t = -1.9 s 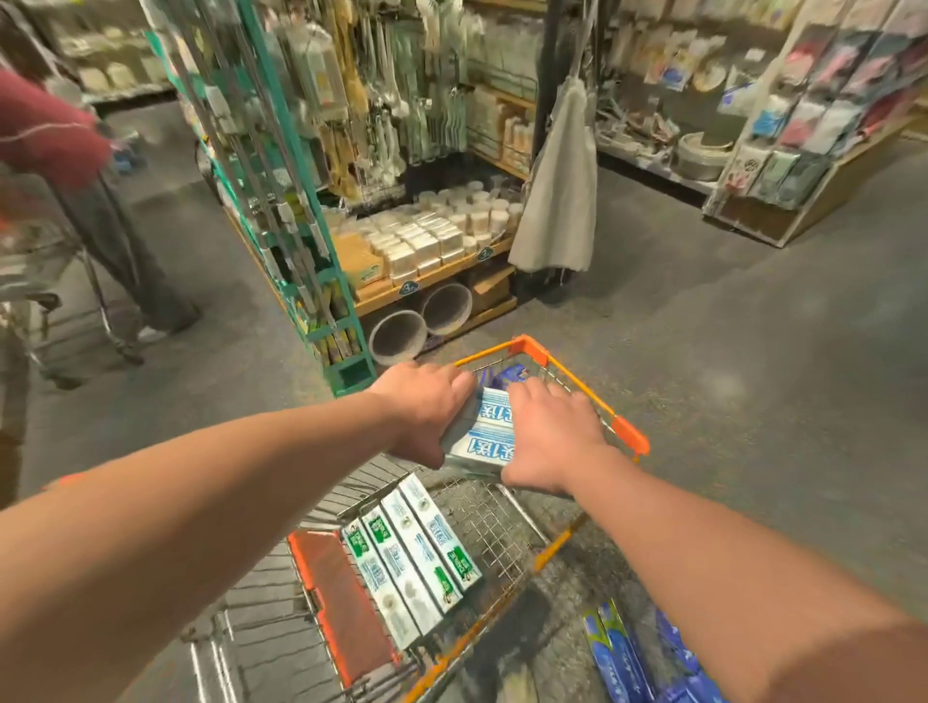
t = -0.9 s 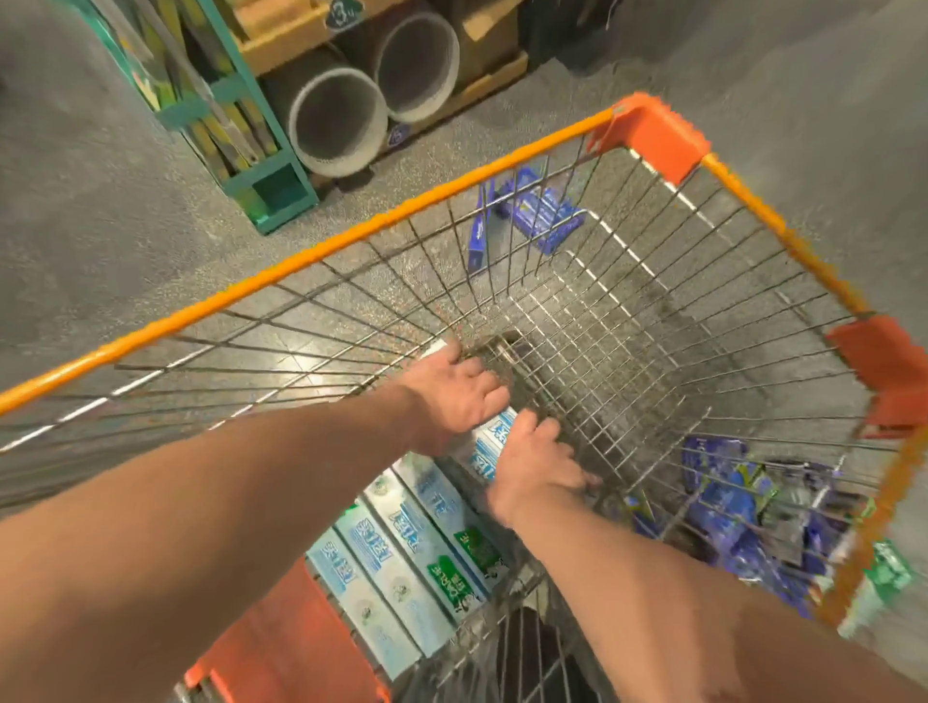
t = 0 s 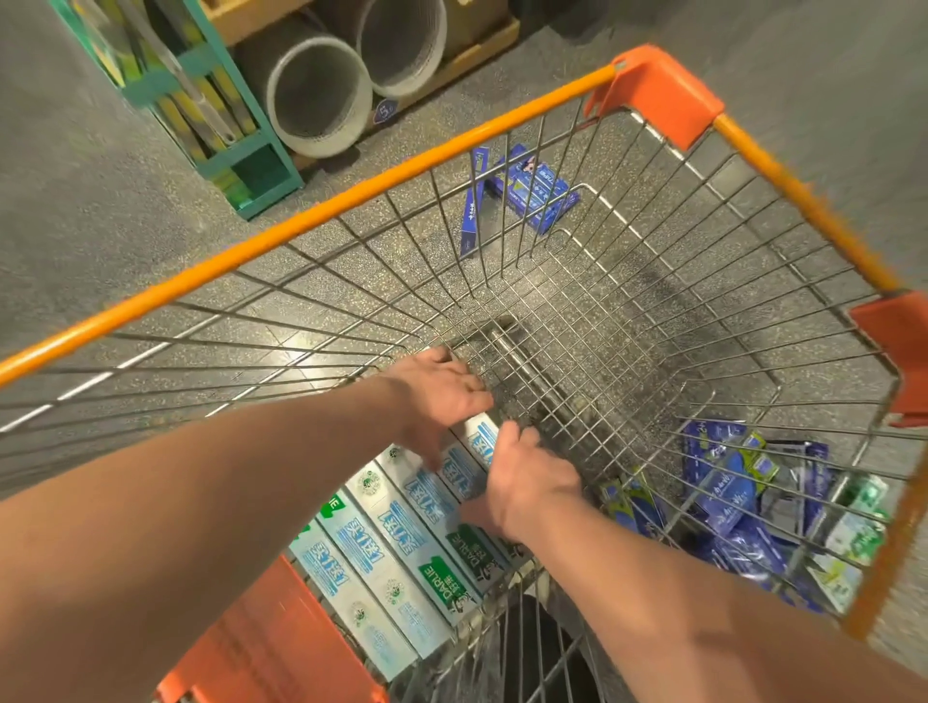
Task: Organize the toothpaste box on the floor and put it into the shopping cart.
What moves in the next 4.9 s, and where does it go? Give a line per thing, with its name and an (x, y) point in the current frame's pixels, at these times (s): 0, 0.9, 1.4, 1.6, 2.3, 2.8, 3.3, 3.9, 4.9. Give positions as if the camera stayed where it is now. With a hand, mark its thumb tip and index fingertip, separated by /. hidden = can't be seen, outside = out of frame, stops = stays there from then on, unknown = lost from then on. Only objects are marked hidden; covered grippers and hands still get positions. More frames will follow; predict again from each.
pair of white and green Darlie toothpaste boxes: (471, 455) (495, 501) stops
left hand: (449, 474)/(494, 399) (449, 494)/(457, 387) unknown
right hand: (498, 485)/(517, 436) (492, 487)/(534, 402) unknown

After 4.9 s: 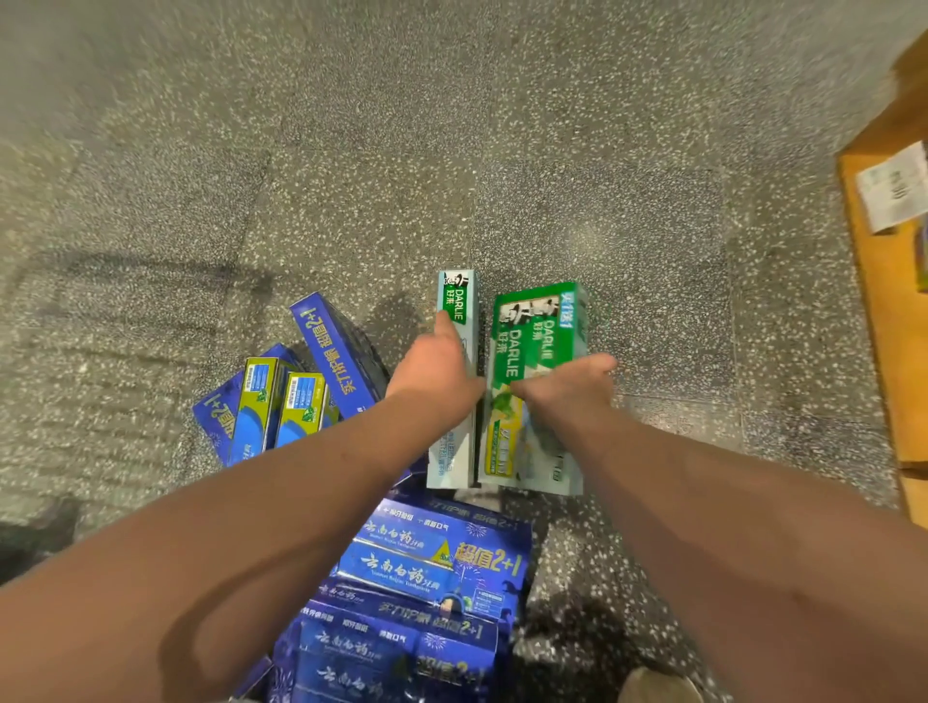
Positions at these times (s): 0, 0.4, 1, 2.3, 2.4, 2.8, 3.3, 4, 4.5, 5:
pair of white and green Darlie toothpaste boxes: (503, 384) (471, 373) (474, 382) (506, 367) (517, 366) hidden hidden hidden hidden hidden
left hand: (476, 380)/(441, 312) (481, 344)/(434, 306) (521, 339)/(449, 298) (462, 383)/(478, 324) (471, 385)/(484, 318) unknown
right hand: (511, 391)/(577, 374) (494, 322)/(503, 360) (446, 410)/(506, 377) (508, 402)/(533, 329) (519, 402)/(548, 325) unknown

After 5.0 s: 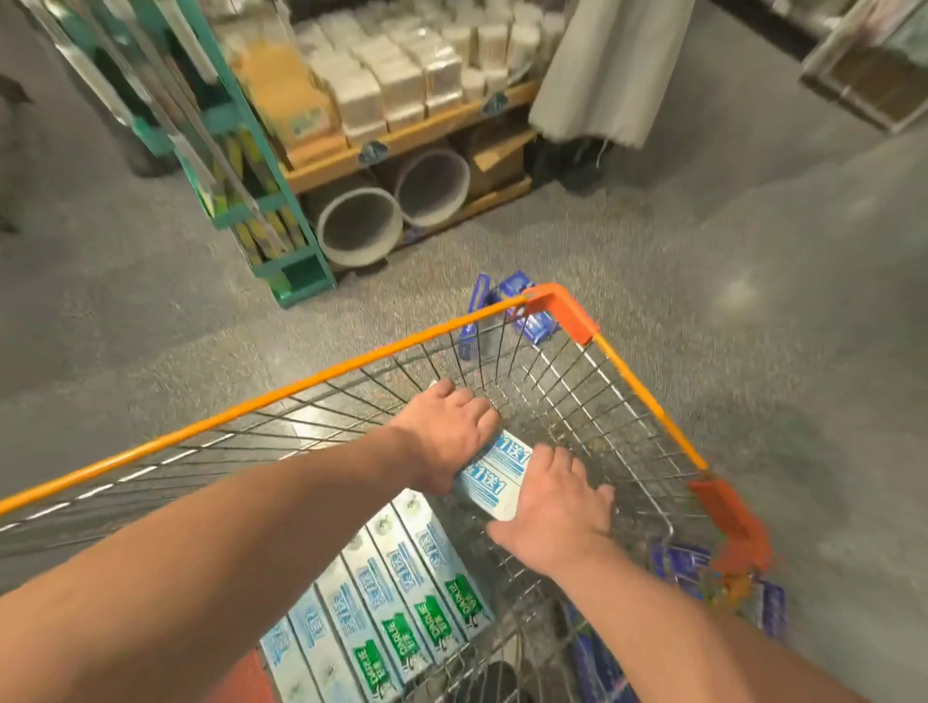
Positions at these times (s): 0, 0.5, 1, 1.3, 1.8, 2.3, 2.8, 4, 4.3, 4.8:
pair of white and green Darlie toothpaste boxes: (494, 473) (485, 496) (473, 501) (466, 504) (474, 504) (487, 548) stops
left hand: (452, 474)/(485, 414) (452, 485)/(493, 448) (453, 526)/(494, 450) (449, 520)/(488, 454) (457, 504)/(493, 440) (573, 640)/(557, 542) unknown
right hand: (482, 520)/(537, 453) (481, 527)/(521, 495) (502, 552)/(511, 480) (495, 527)/(502, 480) (477, 523)/(510, 492) (624, 690)/(636, 623) unknown

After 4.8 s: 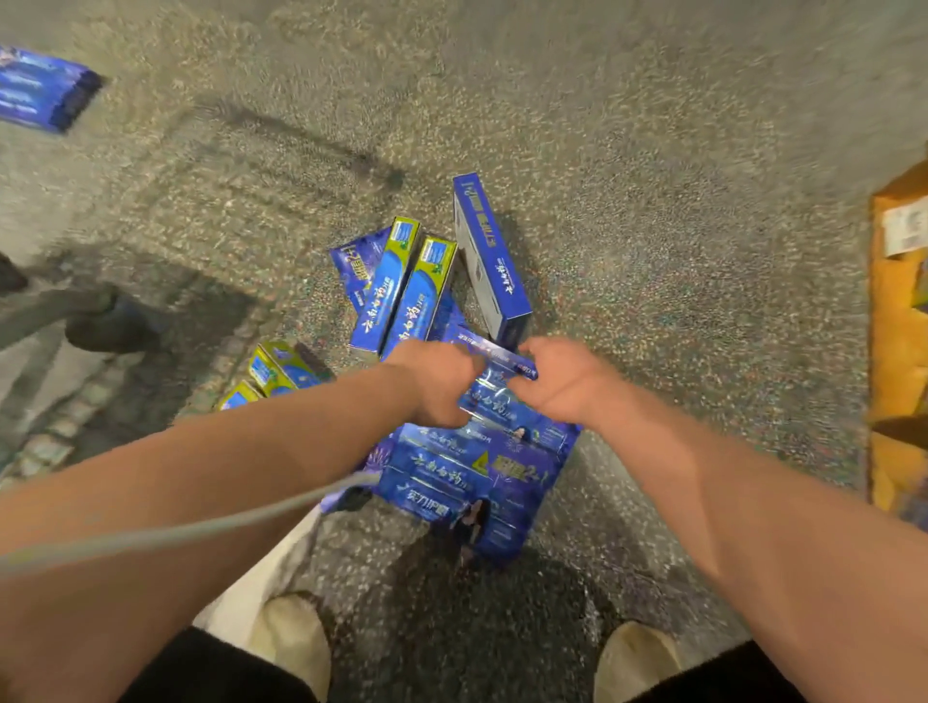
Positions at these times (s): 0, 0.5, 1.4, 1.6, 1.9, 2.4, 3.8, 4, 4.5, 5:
pair of wide dark blue toothpaste multipacks: (477, 449) (484, 444) (489, 441) (492, 434) (491, 446) (484, 441) hidden hidden hidden hidden
left hand: (471, 416)/(472, 375) (467, 468)/(478, 409) (474, 484)/(479, 421) (476, 492)/(473, 428) (469, 495)/(470, 428) (481, 483)/(469, 409) unknown
right hand: (502, 384)/(524, 372) (520, 424)/(549, 356) (526, 426)/(530, 400) (532, 435)/(529, 415) (497, 488)/(512, 429) (498, 489)/(500, 422) unknown

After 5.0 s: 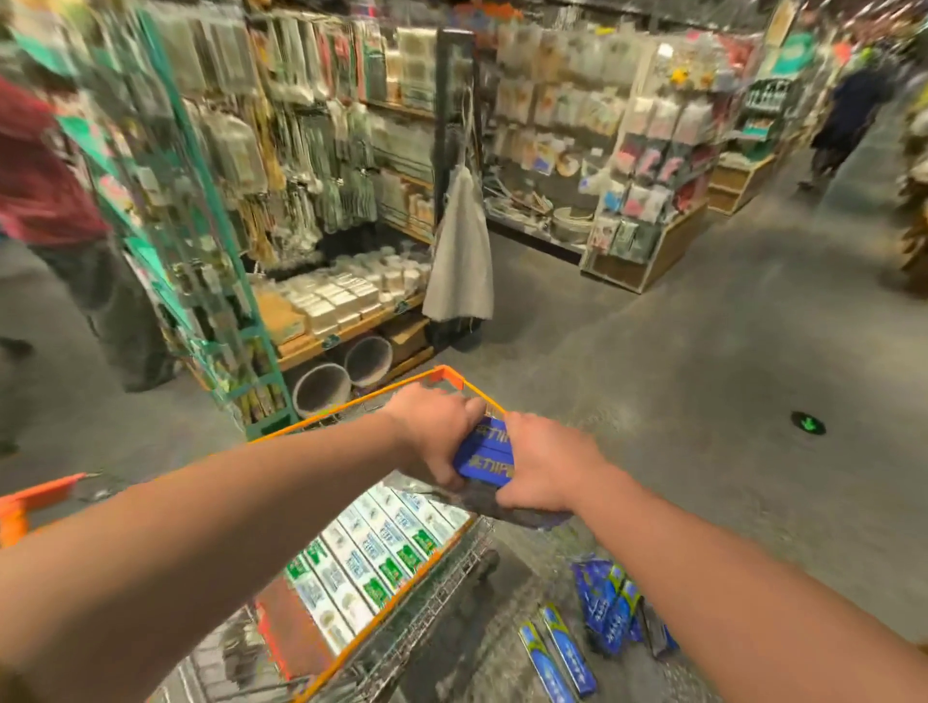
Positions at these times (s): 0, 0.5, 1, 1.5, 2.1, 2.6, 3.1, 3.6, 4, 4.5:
pair of wide dark blue toothpaste multipacks: (486, 454) (464, 374) (457, 422) (453, 473) (445, 477) (448, 474) (468, 470) stops
left hand: (469, 485)/(465, 420) (449, 401)/(460, 350) (435, 426)/(455, 406) (440, 463)/(458, 452) (439, 485)/(452, 460) (444, 483)/(459, 449) (473, 426)/(478, 402) (626, 465)/(615, 428) (744, 525)/(725, 486) (732, 524)/(715, 492)
right hand: (502, 492)/(509, 442) (470, 396)/(482, 365) (457, 438)/(473, 414) (454, 483)/(469, 464) (453, 487)/(462, 467) (450, 485)/(466, 465) (476, 433)/(496, 418) (642, 473)/(666, 447) (777, 521)/(795, 498) (747, 519)/(754, 500)

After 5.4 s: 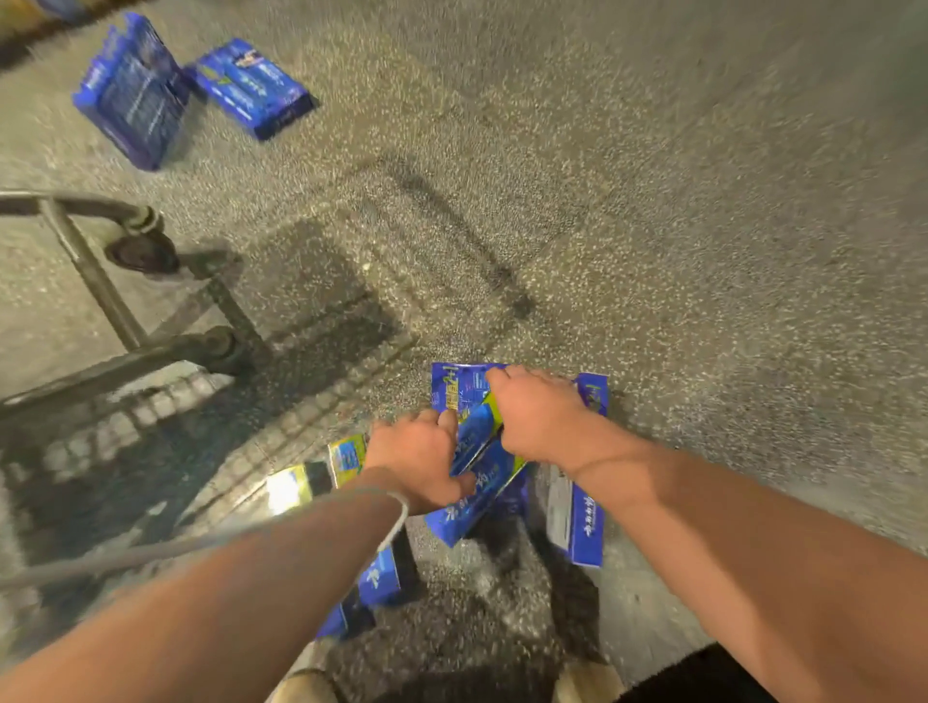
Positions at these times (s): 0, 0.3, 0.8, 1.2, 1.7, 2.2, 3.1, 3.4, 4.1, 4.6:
pair of slim blue and lime toothpaste boxes: (477, 457) (474, 463) (477, 459) (473, 457) (477, 444) (475, 448) (478, 448) (481, 440) (437, 334) hidden
left hand: (476, 476)/(445, 429) (472, 466)/(445, 437) (468, 462)/(445, 449) (455, 451)/(433, 432) (494, 508)/(443, 439) (477, 504)/(442, 438) (478, 507)/(439, 428) (475, 497)/(439, 422) (436, 417)/(316, 338) unknown
right hand: (511, 427)/(497, 390) (494, 433)/(463, 398) (512, 451)/(487, 445) (518, 484)/(483, 450) (519, 465)/(494, 435) (509, 473)/(513, 415) (512, 455)/(461, 393) (527, 441)/(476, 395) (465, 331)/(542, 149) unknown

